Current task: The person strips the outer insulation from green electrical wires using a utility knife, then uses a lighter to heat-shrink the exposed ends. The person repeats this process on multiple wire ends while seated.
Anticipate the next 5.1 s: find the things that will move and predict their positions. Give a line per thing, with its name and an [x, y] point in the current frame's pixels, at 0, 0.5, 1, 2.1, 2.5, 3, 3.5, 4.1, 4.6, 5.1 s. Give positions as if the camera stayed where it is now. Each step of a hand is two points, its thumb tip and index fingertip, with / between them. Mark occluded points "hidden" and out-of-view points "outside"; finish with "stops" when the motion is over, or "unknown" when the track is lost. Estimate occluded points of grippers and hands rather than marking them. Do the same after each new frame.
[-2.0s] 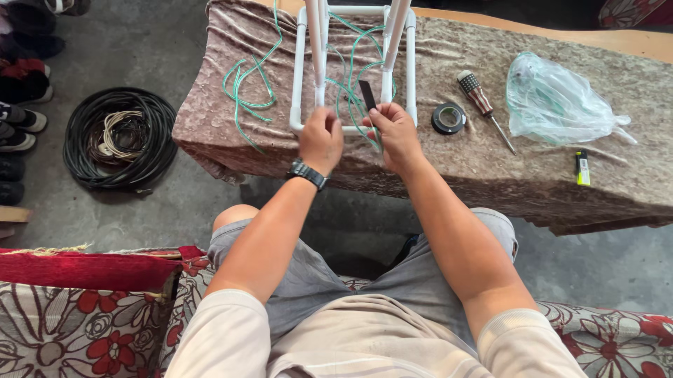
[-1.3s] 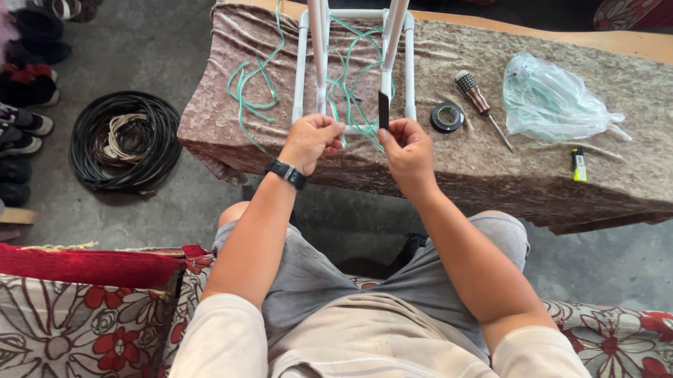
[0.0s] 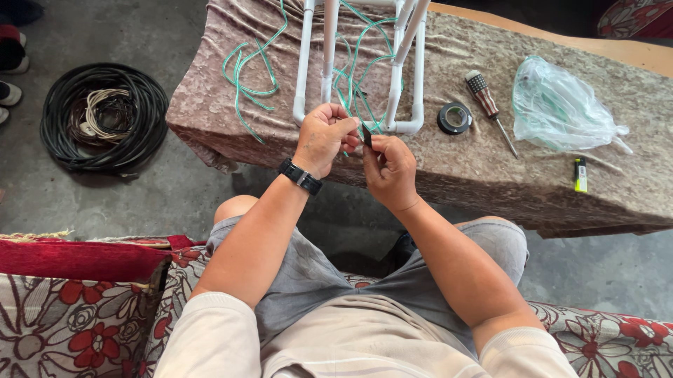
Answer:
black utility knife blade: [367, 138] [375, 137] [374, 136] [376, 137] [376, 137] [376, 134] [375, 134] [373, 133] [373, 131] [445, 108]
left hand: [355, 118]/[349, 117] [360, 120]/[355, 120] [361, 120]/[355, 117] [365, 122]/[359, 118] [365, 122]/[359, 118] [355, 111]/[356, 116] [356, 116]/[359, 121] [356, 113]/[359, 120] [355, 114]/[359, 119] [367, 123]/[364, 117]
right hand: [364, 148]/[373, 146] [370, 144]/[377, 145] [371, 142]/[378, 144] [373, 140]/[380, 142] [373, 140]/[379, 141] [372, 138]/[380, 140] [372, 137]/[377, 138] [370, 137]/[378, 140] [370, 137]/[377, 138] [442, 117]/[454, 112]

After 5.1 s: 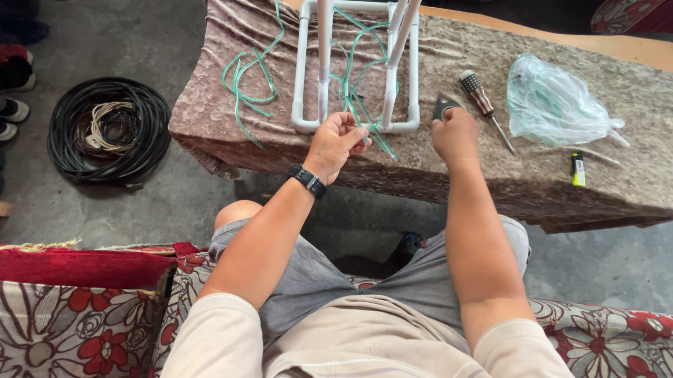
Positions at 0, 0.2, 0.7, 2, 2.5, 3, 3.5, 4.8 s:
black utility knife blade: [439, 109] [433, 112] [419, 117] stops
left hand: [361, 126]/[358, 121] [363, 133]/[359, 119] [353, 136]/[358, 131] [351, 143]/[345, 148] [347, 135]/[348, 146] [349, 131]/[346, 144] [356, 138]/[350, 152] [355, 128]/[358, 133]
right hand: [435, 118]/[447, 113] [401, 119]/[407, 113] [354, 146]/[354, 146] [357, 149]/[354, 141] [358, 147]/[356, 137] [358, 128]/[354, 134] [378, 115]/[376, 122] [373, 121]/[371, 129]

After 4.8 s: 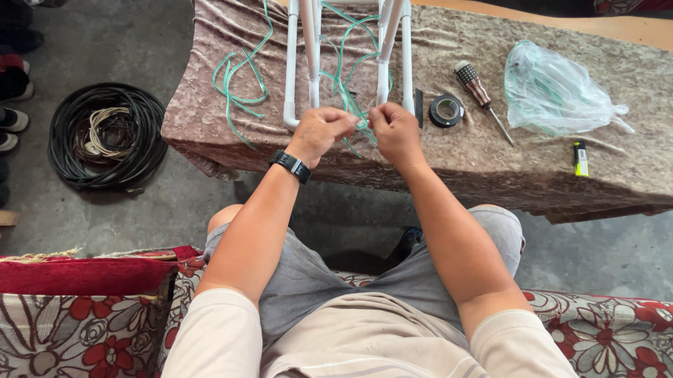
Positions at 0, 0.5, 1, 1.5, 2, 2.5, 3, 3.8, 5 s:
green electrical wire: [343, 92] [344, 89] [344, 90] [346, 90] [350, 91] [350, 88] [349, 89] [352, 84] [360, 98]
left hand: [353, 119]/[356, 125] [356, 123]/[356, 129] [358, 132]/[356, 137] [358, 133]/[357, 138] [358, 128]/[360, 137] [355, 121]/[354, 134] [357, 123]/[354, 135] [350, 121]/[350, 131] [358, 120]/[359, 124]
right hand: [372, 111]/[370, 120] [357, 123]/[355, 123] [367, 127]/[364, 124] [372, 128]/[369, 123] [370, 129]/[373, 125] [363, 124]/[370, 129] [365, 122]/[371, 124] [365, 119]/[371, 115] [584, 153]/[600, 147]

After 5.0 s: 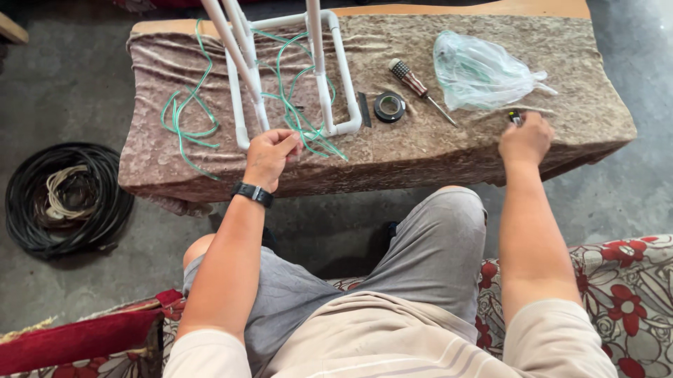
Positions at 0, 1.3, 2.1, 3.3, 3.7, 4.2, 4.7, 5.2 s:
yellow and black lighter: [516, 120] [307, 135] [321, 134] [309, 147] stops
green electrical wire: [293, 113] [278, 103] stops
left hand: [296, 134]/[299, 138] [287, 132]/[288, 127] [279, 121]/[282, 121] [272, 125]/[276, 128] [281, 130]/[285, 135] [283, 131]/[286, 134] [285, 131]/[286, 128] [295, 136]/[289, 130]
right hand: [511, 121]/[522, 113] [293, 141]/[295, 143] [317, 126]/[311, 129] [310, 126]/[301, 147] stops

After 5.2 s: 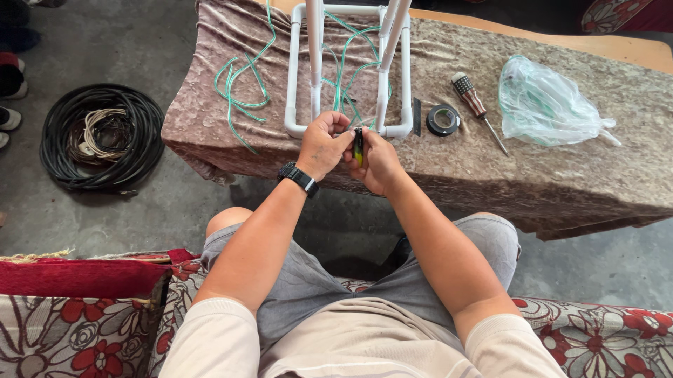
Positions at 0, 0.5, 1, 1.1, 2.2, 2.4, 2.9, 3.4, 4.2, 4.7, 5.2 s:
right hand: [366, 129]/[353, 141] [365, 127]/[352, 139] [357, 132]/[344, 134] [360, 131]/[348, 132] [368, 132]/[365, 148] [365, 126]/[356, 125] [359, 133]/[352, 130] [369, 128]/[355, 140] stops

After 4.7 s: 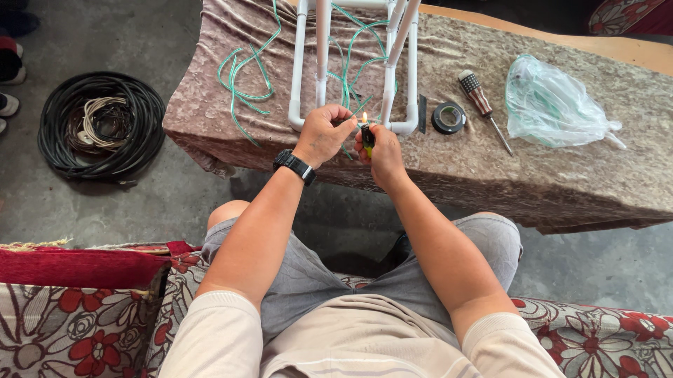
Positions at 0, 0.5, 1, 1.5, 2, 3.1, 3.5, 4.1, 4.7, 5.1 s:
yellow and black lighter: [368, 141] [368, 141] [371, 139] [371, 139] [371, 139] [378, 136] [395, 125] [394, 131] [400, 123] [378, 143]
right hand: [376, 126]/[362, 137] [376, 125]/[362, 137] [378, 124]/[364, 136] [379, 123]/[365, 135] [379, 125]/[364, 134] [396, 115]/[371, 129] [374, 127]/[374, 127] [374, 138]/[380, 141] [384, 125]/[393, 116] [386, 120]/[371, 138]

